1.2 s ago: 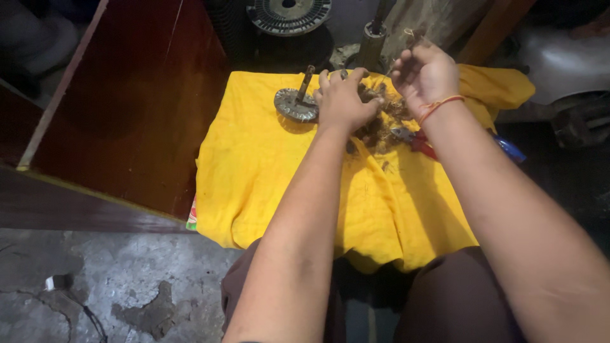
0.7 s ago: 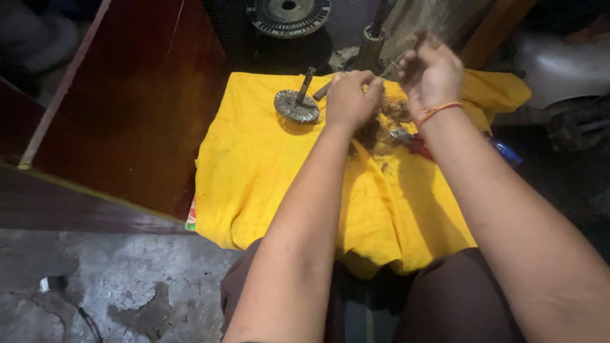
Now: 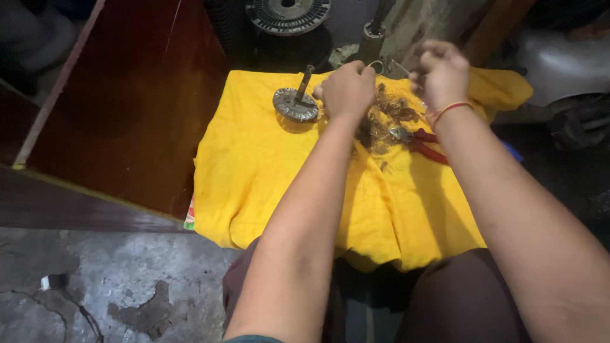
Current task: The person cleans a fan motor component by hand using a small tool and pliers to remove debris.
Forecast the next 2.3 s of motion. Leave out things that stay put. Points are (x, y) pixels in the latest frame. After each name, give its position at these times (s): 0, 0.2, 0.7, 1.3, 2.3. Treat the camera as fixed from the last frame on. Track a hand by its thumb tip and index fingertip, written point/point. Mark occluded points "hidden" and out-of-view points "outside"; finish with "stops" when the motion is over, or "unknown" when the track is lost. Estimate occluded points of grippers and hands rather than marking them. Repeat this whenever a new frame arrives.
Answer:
tangle of copper wire scraps: (389, 114) (389, 114) (387, 113) (384, 104) (377, 108)
left hand: (368, 70)/(366, 73) (373, 71)/(373, 77) (375, 65)/(374, 75) (379, 71)/(375, 68) (376, 138)/(379, 86)
right hand: (432, 49)/(431, 40) (409, 95)/(401, 90) (403, 112)/(400, 98) (374, 89)/(366, 90) (387, 63)/(384, 68)

